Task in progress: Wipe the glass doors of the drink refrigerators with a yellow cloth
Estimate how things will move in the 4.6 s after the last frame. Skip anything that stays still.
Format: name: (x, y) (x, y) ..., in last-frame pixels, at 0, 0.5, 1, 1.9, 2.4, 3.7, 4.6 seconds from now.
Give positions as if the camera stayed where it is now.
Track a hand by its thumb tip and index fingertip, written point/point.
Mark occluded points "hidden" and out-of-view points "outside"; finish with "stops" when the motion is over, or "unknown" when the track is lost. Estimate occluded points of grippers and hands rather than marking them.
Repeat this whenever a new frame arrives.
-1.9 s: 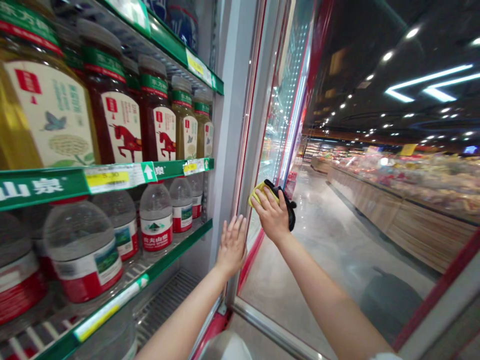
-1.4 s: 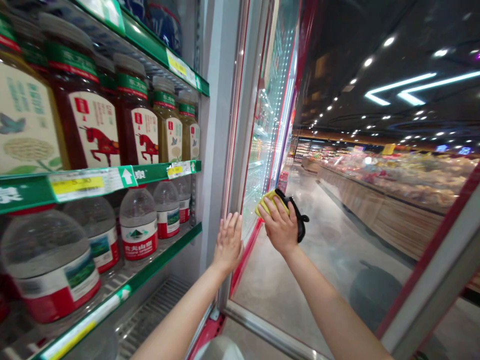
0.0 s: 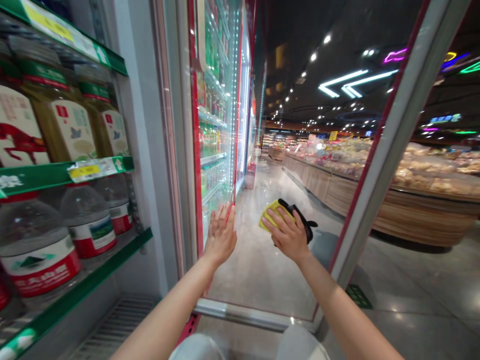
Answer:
yellow cloth with black trim: (283, 221) (296, 214) (314, 212) (326, 215) (337, 231) (328, 228) (304, 228)
left hand: (233, 229)/(234, 208) (252, 226)/(258, 206) (274, 229)/(285, 211) (284, 232)/(298, 216) (291, 238)/(304, 219) (283, 246)/(286, 233) (277, 256)/(275, 239)
right hand: (271, 227)/(260, 217) (286, 224)/(275, 215) (303, 220)/(296, 206) (317, 219)/(316, 201) (341, 239)/(333, 219) (323, 235)/(326, 223) (300, 233)/(297, 217)

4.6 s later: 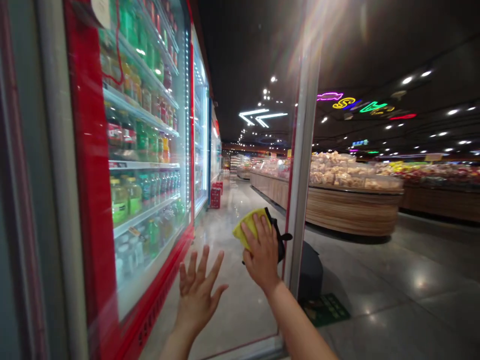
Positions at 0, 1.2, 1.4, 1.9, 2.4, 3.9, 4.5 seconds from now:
yellow cloth with black trim: (258, 232) (242, 216) (219, 233) (210, 238) (195, 234) (124, 264) (135, 246)
right hand: (255, 241)/(247, 218) (236, 225)/(224, 212) (208, 244)/(197, 232) (201, 248)/(185, 243) (183, 245)/(166, 240) (90, 290)/(74, 294) (111, 268)/(92, 275)

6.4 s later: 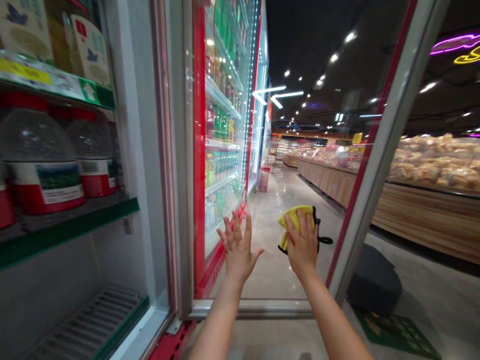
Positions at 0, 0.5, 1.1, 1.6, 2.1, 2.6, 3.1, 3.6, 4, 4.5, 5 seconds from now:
yellow cloth with black trim: (299, 227) (310, 235) (318, 227) (330, 219) (334, 222) (337, 226) (337, 239) (337, 244) (313, 242) (308, 243) (293, 244)
left hand: (260, 247)/(247, 216) (260, 246)/(248, 215) (273, 249)/(274, 219) (274, 249)/(276, 219) (274, 249)/(276, 218) (288, 252)/(294, 222) (289, 256)/(302, 228) (288, 257)/(301, 229) (284, 253)/(292, 227) (273, 253)/(276, 227) (260, 257)/(259, 230)
right hand: (289, 231)/(282, 212) (296, 239)/(289, 222) (305, 233)/(307, 213) (316, 222)/(323, 202) (320, 225)/(329, 205) (326, 229)/(335, 210) (327, 240)/(333, 222) (326, 241)/(331, 223) (308, 246)/(302, 227) (300, 249)/(295, 230) (284, 250)/(276, 236)

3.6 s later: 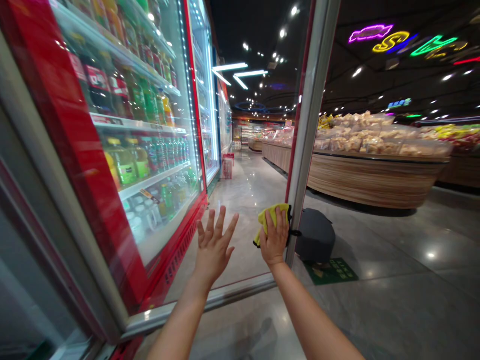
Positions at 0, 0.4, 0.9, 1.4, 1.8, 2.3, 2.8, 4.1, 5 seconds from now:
yellow cloth with black trim: (274, 223) (254, 226) (248, 228) (233, 233) (214, 231) (201, 238) (191, 233) (85, 217) (137, 261)
left hand: (231, 247)/(237, 216) (226, 245)/(226, 217) (214, 248)/(208, 220) (200, 255)/(191, 228) (196, 256)/(188, 229) (179, 259)/(162, 238) (179, 259)/(164, 236) (169, 278)/(141, 261) (103, 333)/(97, 310)
right hand: (266, 222)/(268, 203) (250, 230)/(241, 214) (243, 236)/(234, 219) (226, 241)/(214, 229) (208, 238)/(197, 222) (197, 247)/(181, 234) (187, 240)/(170, 227) (74, 239)/(26, 245) (126, 283)/(93, 286)

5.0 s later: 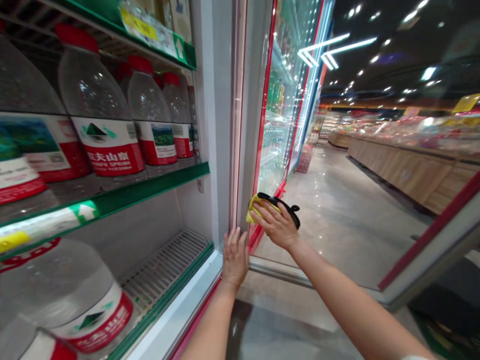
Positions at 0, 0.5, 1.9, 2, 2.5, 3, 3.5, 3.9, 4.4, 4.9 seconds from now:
yellow cloth with black trim: (272, 212) (294, 196) (296, 252) (298, 256) (308, 256) (327, 254) (351, 243) (365, 239) (377, 244) (378, 254)
left hand: (245, 247)/(246, 231) (251, 232)/(250, 217) (264, 232)/(265, 216) (268, 232)/(265, 215) (270, 231)/(266, 215) (290, 237)/(297, 223) (299, 234)/(307, 222) (302, 231)/(310, 218) (319, 239)/(330, 221) (317, 236)/(330, 220)
right hand: (263, 223)/(250, 216) (281, 206)/(268, 195) (289, 257)/(273, 252) (293, 261)/(275, 256) (301, 262)/(285, 255) (320, 259)/(305, 251) (337, 245)/(331, 233) (348, 243)/(342, 231) (358, 247)/(360, 230) (364, 253)/(380, 236)

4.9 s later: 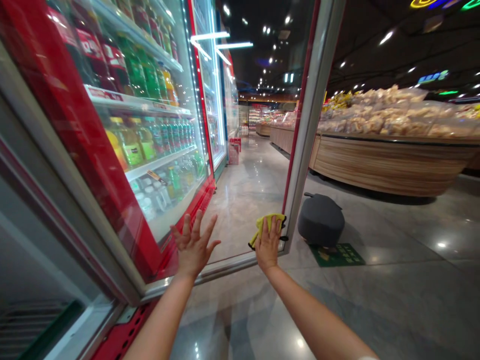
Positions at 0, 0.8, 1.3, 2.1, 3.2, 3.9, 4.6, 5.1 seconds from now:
yellow cloth with black trim: (269, 230) (273, 215) (261, 218) (266, 225) (312, 171) (289, 235) (289, 242) (285, 252)
left hand: (218, 237)/(215, 219) (219, 235)/(216, 215) (217, 236)/(216, 217) (231, 241)/(235, 219) (258, 233)/(272, 214) (248, 239)/(262, 219) stops
right hand: (262, 233)/(265, 215) (269, 223)/(274, 203) (253, 227)/(253, 207) (258, 234)/(246, 227) (305, 182)/(308, 158) (287, 243)/(292, 220) (288, 246)/(302, 232) (287, 249)/(307, 238)

